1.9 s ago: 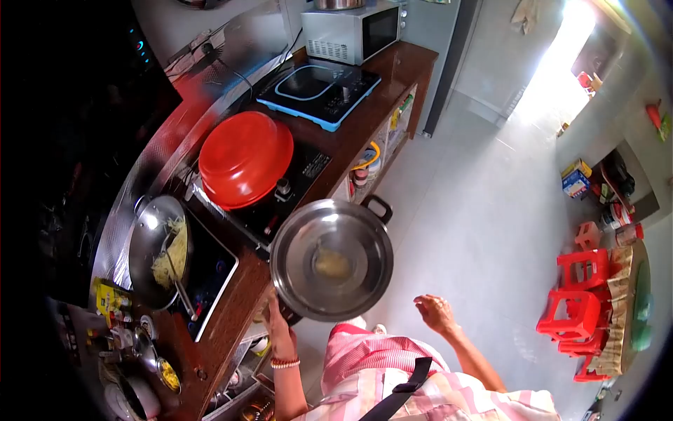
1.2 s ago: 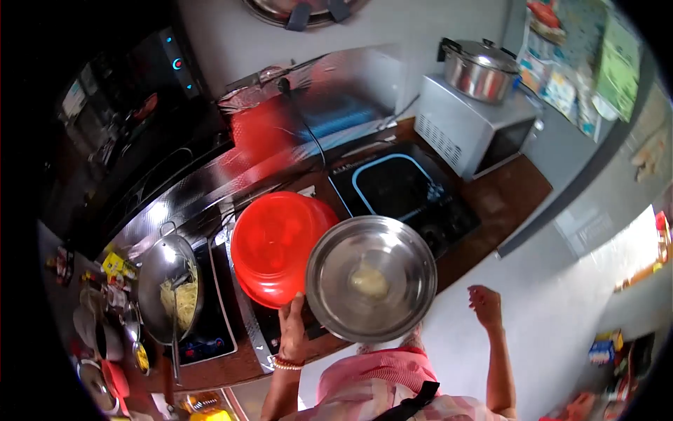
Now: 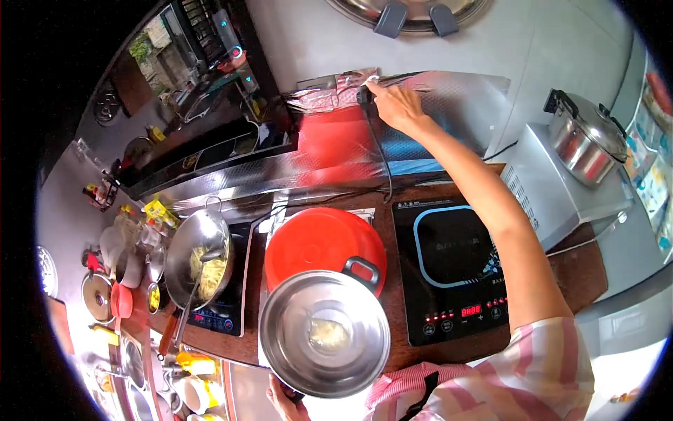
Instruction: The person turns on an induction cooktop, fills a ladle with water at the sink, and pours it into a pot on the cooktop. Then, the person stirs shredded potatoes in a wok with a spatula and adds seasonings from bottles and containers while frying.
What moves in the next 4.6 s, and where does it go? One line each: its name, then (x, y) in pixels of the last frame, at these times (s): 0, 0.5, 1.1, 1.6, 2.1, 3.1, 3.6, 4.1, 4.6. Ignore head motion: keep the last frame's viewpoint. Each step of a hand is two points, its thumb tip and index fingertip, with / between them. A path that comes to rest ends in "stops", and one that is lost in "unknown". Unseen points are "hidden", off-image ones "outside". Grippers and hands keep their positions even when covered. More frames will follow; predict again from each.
steel pot with black handles: (325, 334) (352, 310) (460, 244) stops
left hand: (270, 372)/(280, 374) (282, 343)/(295, 350) (408, 248)/(413, 251) (416, 238)/(421, 245) (386, 285)/(396, 290) (392, 373)/(390, 389) (395, 374)/(393, 390) (398, 379)/(397, 395) (399, 397)/(401, 410)
right hand: (380, 99)/(369, 81) (500, 203)/(496, 194) (529, 307)/(528, 301) (529, 311)/(527, 304) (516, 323)/(515, 308) (502, 330)/(501, 313) (476, 337)/(473, 318) stops

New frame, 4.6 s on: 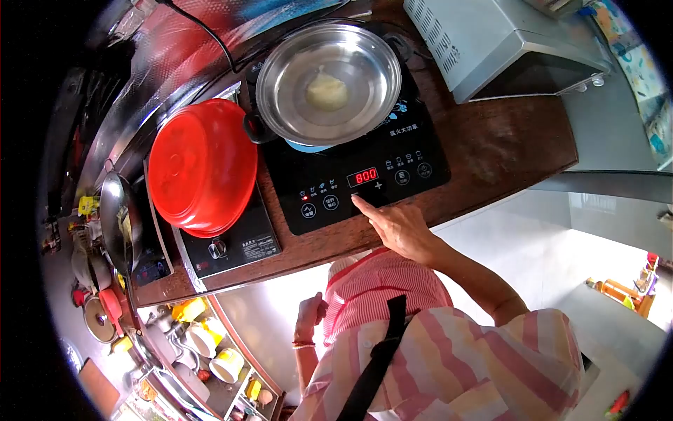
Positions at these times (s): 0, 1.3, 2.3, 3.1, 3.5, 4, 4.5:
large pink plastic water ladle: (110, 305) (110, 305) (110, 305) (112, 315) (134, 359) (164, 393) (166, 392)
left hand: (318, 293)/(326, 308) (304, 369)/(308, 367) (157, 376)/(157, 373) (116, 332)/(117, 329) (142, 377)/(144, 374) (169, 401)/(170, 398) (170, 400)/(171, 397)
right hand: (374, 223)/(360, 195) (254, 388)/(252, 388) (119, 336)/(113, 329) (103, 325)/(103, 323) (111, 327)/(110, 325) (125, 352)/(122, 349) (137, 361)/(139, 360)

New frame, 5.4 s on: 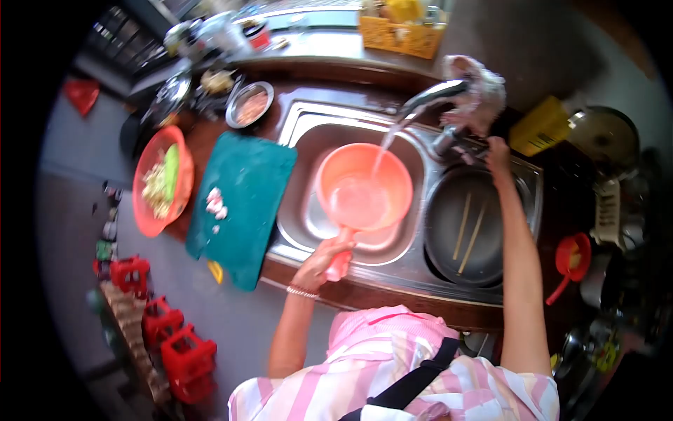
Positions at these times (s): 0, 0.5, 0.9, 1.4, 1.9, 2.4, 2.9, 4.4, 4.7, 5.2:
large pink plastic water ladle: (364, 187) (363, 190) (364, 190) (367, 193) (368, 195) (368, 195) hidden (482, 330) outside outside
chrome faucet lever: (476, 154) (477, 155) (477, 155) (477, 156) (477, 155) (476, 155) (477, 155) (520, 242) hidden hidden
right hand: (490, 146)/(486, 140) (492, 142)/(490, 143) (492, 144)/(491, 143) (492, 145)/(489, 144) (493, 145)/(490, 143) (493, 145)/(490, 143) (492, 145)/(490, 144) (470, 363)/(475, 360) outside outside

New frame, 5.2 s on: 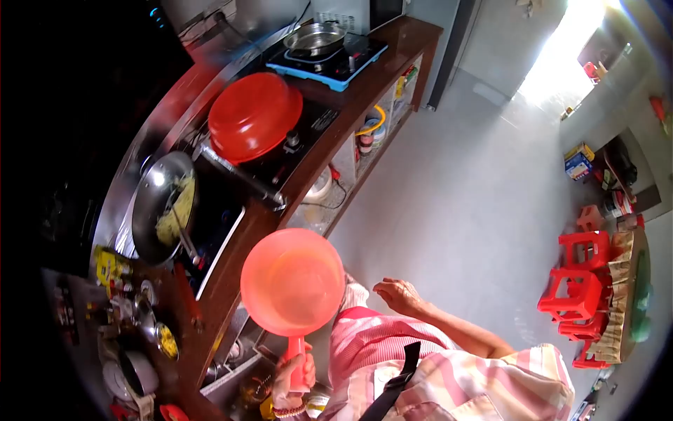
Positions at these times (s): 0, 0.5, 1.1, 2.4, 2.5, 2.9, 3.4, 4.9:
steel pot with black handles: (314, 40) (314, 40) (314, 40) (314, 40) (314, 40) (314, 40) (314, 42) (331, 35)
large pink plastic water ladle: (292, 281) (318, 85) (288, 52) (276, 49) (276, 49) (271, 53) (269, 56) (262, 57)
left hand: (298, 357)/(307, 348) (299, 134)/(305, 141) (308, 66)/(309, 76) (297, 59)/(300, 68) (296, 59)/(299, 68) (293, 64)/(296, 73) (300, 65)/(301, 76) (297, 69)/(297, 78)
right hand: (379, 291)/(376, 290) (403, 163)/(400, 163) (391, 60)/(386, 55) (376, 62)/(365, 48) (376, 62)/(365, 48) (375, 50)/(367, 41) (335, 18)/(337, 19) (359, 17)/(359, 23)

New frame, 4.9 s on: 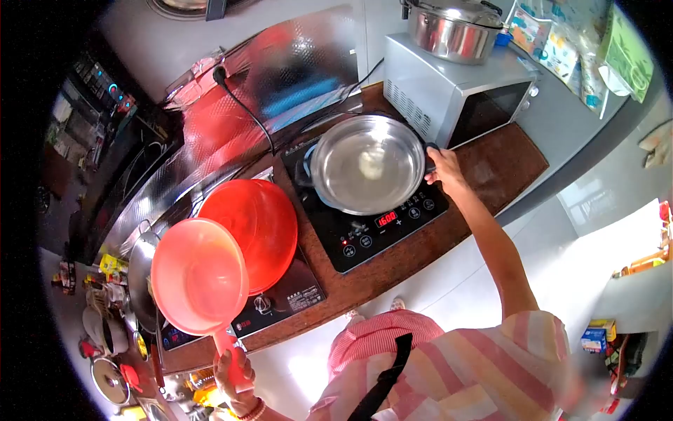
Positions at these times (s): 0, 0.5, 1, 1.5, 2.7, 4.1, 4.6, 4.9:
steel pot with black handles: (368, 164) (353, 162) (349, 155) (350, 153) (349, 153) (348, 153) (356, 155) (354, 153)
right hand: (425, 146)/(422, 156) (415, 143)/(412, 153) (403, 136)/(403, 147) (398, 131)/(400, 141) (397, 132)/(401, 142) (399, 133)/(401, 145) (412, 149)/(406, 160) (413, 142)/(409, 153)

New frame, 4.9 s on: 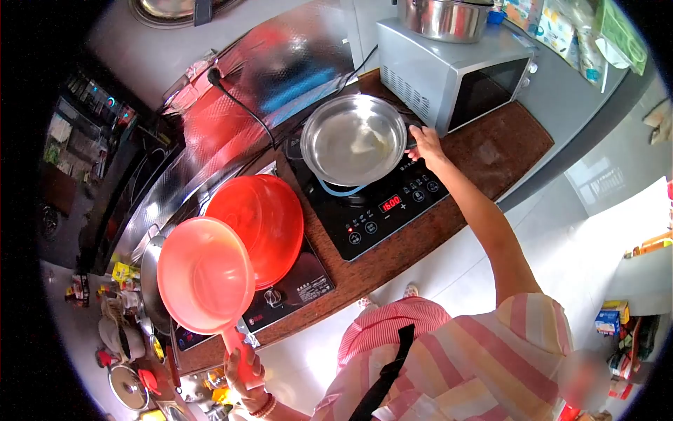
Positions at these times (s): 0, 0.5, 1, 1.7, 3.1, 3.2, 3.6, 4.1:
large pink plastic water ladle: (206, 276) (205, 277) (203, 284) (205, 277) (203, 286) stops
right hand: (412, 125)/(409, 136) (410, 122)/(411, 135) (403, 127)/(401, 140) (397, 117)/(399, 128) (395, 115)/(398, 126) (395, 115)/(398, 126) (400, 119)/(402, 128) (405, 109)/(407, 122)

